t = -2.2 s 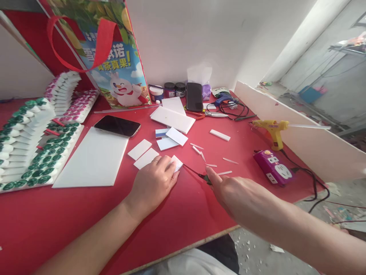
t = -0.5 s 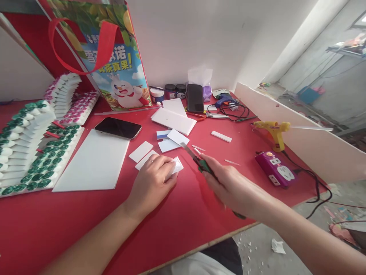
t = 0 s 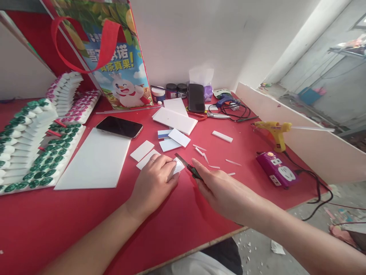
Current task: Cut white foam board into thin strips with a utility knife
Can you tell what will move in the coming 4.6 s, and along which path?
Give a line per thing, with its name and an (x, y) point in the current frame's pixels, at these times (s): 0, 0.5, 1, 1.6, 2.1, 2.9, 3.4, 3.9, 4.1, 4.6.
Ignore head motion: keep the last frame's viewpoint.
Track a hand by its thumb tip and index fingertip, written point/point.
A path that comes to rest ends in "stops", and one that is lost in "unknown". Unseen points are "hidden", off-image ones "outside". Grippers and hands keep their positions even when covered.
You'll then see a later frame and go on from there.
green and black utility knife: (196, 173) (193, 171) (213, 184) (202, 149) (195, 134) (201, 132) (199, 135) (190, 140) (189, 140) (186, 143)
small white foam board rectangle: (177, 166) (177, 164) (177, 164) (164, 156) (179, 159) (182, 142) (181, 146) (178, 154) (178, 153) (174, 159)
small white foam board rectangle: (148, 159) (148, 159) (148, 159) (148, 159) (148, 159) (148, 159) (148, 159) (164, 156) (171, 161) (171, 158)
left hand: (174, 168)/(177, 169) (176, 168)/(177, 170) (172, 167)/(178, 167) (162, 158)/(165, 147) (177, 165)/(182, 149) (129, 160)/(143, 136) (128, 169)/(150, 145) (156, 168)/(165, 138) (164, 172)/(177, 144) (166, 160)/(167, 139)
right hand: (200, 180)/(192, 160) (207, 185)/(192, 161) (225, 196)/(208, 176) (205, 157)/(207, 159) (177, 137)/(189, 139) (188, 135)/(194, 135) (186, 138)/(192, 137) (183, 151)/(187, 148) (180, 153)/(184, 149) (178, 155)/(181, 154)

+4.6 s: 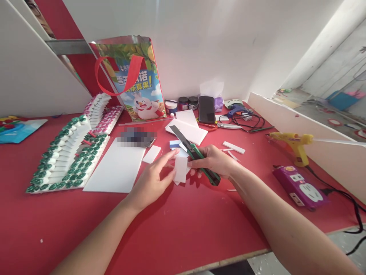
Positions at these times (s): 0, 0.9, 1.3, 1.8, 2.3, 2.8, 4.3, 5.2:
green and black utility knife: (196, 154) (190, 156) (193, 152) (191, 151) (190, 149) (187, 154) (198, 152) (199, 154)
small white foam board rectangle: (184, 170) (173, 161) (175, 161) (174, 159) (176, 161) (175, 160) (177, 164) (179, 164)
small white foam board rectangle: (181, 168) (174, 160) (176, 159) (175, 158) (177, 160) (176, 159) (177, 163) (179, 163)
left hand: (176, 170)/(178, 150) (172, 160)/(168, 148) (173, 161)/(170, 146) (172, 160)/(173, 152) (173, 161)/(173, 149) (173, 164)/(173, 149) (169, 160)/(171, 154) (176, 164)/(177, 155)
right hand: (187, 166)/(190, 165) (179, 165)/(184, 161) (180, 160)/(183, 158) (178, 160)/(182, 157) (180, 158)/(184, 162) (182, 159)/(182, 164) (184, 164)/(192, 162) (184, 162)/(194, 166)

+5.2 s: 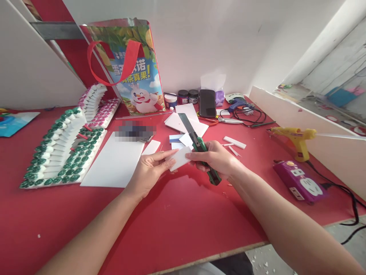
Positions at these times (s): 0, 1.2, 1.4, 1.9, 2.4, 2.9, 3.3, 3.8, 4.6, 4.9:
green and black utility knife: (201, 148) (204, 154) (210, 169) (201, 170) (207, 177) (214, 185) (209, 174) (203, 173) (230, 172) (213, 163)
small white foam board rectangle: (180, 159) (184, 166) (185, 166) (184, 166) (185, 167) (184, 166) (184, 167) (185, 167) (182, 161) (181, 159)
small white foam board rectangle: (180, 158) (184, 165) (184, 165) (184, 165) (184, 166) (184, 165) (183, 166) (185, 166) (182, 160) (181, 158)
left hand: (177, 159)/(178, 150) (184, 170)/(183, 173) (183, 170)/(187, 170) (184, 170)/(186, 172) (183, 170)/(187, 170) (182, 171)/(186, 171) (183, 171)/(186, 170) (184, 171)/(187, 170) (178, 168)/(183, 151) (176, 166)/(180, 146)
right hand: (185, 156)/(195, 161) (200, 157)/(207, 161) (211, 173)/(216, 180) (208, 179)/(207, 181) unknown

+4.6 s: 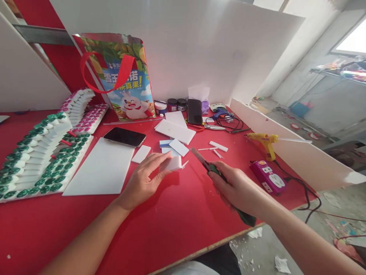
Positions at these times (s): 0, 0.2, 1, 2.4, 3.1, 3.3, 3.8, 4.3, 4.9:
green and black utility knife: (214, 171) (200, 164) (189, 146) (184, 149) (187, 150) (200, 144) (201, 143) (202, 144) (194, 150)
small white foam board rectangle: (173, 163) (172, 161) (168, 155) (167, 158) (170, 154) (185, 139) (183, 144) (185, 144) (175, 144)
small white foam board rectangle: (173, 163) (172, 161) (168, 155) (165, 159) (163, 157) (159, 152) (157, 151) (164, 163) (165, 160)
left hand: (169, 170)/(173, 154) (168, 168)/(171, 150) (166, 165)/(162, 138) (164, 157)/(169, 152) (163, 155)/(170, 157) (159, 153)/(162, 158) (159, 156)/(157, 152) (163, 160)/(162, 157) (160, 156)/(162, 155)
right hand: (211, 174)/(214, 178) (187, 165)/(192, 164) (175, 150)/(180, 152) (170, 155)/(175, 156) (173, 151)/(178, 154) (187, 140)/(194, 143) (189, 139)/(194, 138) (190, 140)/(195, 139) (184, 146)/(188, 145)

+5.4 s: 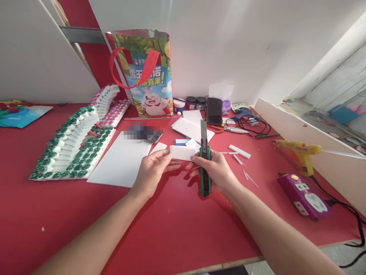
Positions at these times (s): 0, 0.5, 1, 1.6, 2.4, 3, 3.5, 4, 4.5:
small white foam board rectangle: (183, 153) (184, 163) (188, 165) (187, 167) (187, 167) (184, 171) (185, 172) (192, 170) (191, 176)
small white foam board rectangle: (182, 154) (184, 163) (188, 165) (186, 168) (186, 168) (184, 171) (185, 172) (192, 170) (191, 176)
left hand: (176, 154)/(178, 151) (177, 158)/(180, 149) (184, 162)/(184, 150) (179, 159)/(183, 149) (183, 161)/(186, 149) (180, 162)/(180, 155) (184, 165)/(185, 153) (185, 171)/(184, 160) (189, 185)/(192, 177)
right hand: (190, 157)/(196, 157) (194, 155)/(196, 155) (193, 157)/(195, 160) (192, 158)/(193, 162) (190, 158)/(193, 162) (189, 159)/(194, 167) (187, 170)/(193, 170) (194, 167)/(201, 166) (193, 172)/(198, 174)

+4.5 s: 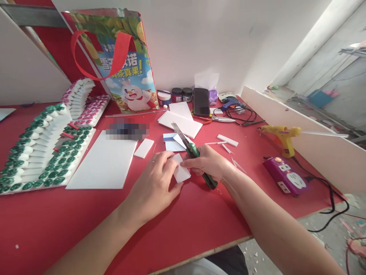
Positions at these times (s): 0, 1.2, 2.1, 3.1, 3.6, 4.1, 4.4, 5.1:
green and black utility knife: (194, 154) (194, 152) (187, 160) (186, 161) (200, 149) (198, 151) (186, 150) (170, 150)
small white foam board rectangle: (180, 169) (175, 171) (173, 169) (173, 169) (176, 170) (177, 167) (174, 166) (170, 164)
small white foam board rectangle: (180, 169) (175, 171) (173, 169) (173, 169) (176, 170) (177, 167) (174, 166) (170, 164)
left hand: (179, 178)/(180, 170) (175, 178)/(175, 167) (177, 178)/(175, 166) (178, 178)/(171, 169) (178, 177)/(175, 162) (180, 174)/(178, 162) (178, 173)/(173, 160) (170, 173)/(171, 164)
right hand: (181, 164)/(187, 166) (187, 162)/(194, 165) (180, 173)/(189, 172) (180, 174)/(189, 172) (191, 159)/(196, 161) (196, 158)/(200, 163) (179, 164)/(188, 159) (169, 164)/(174, 154)

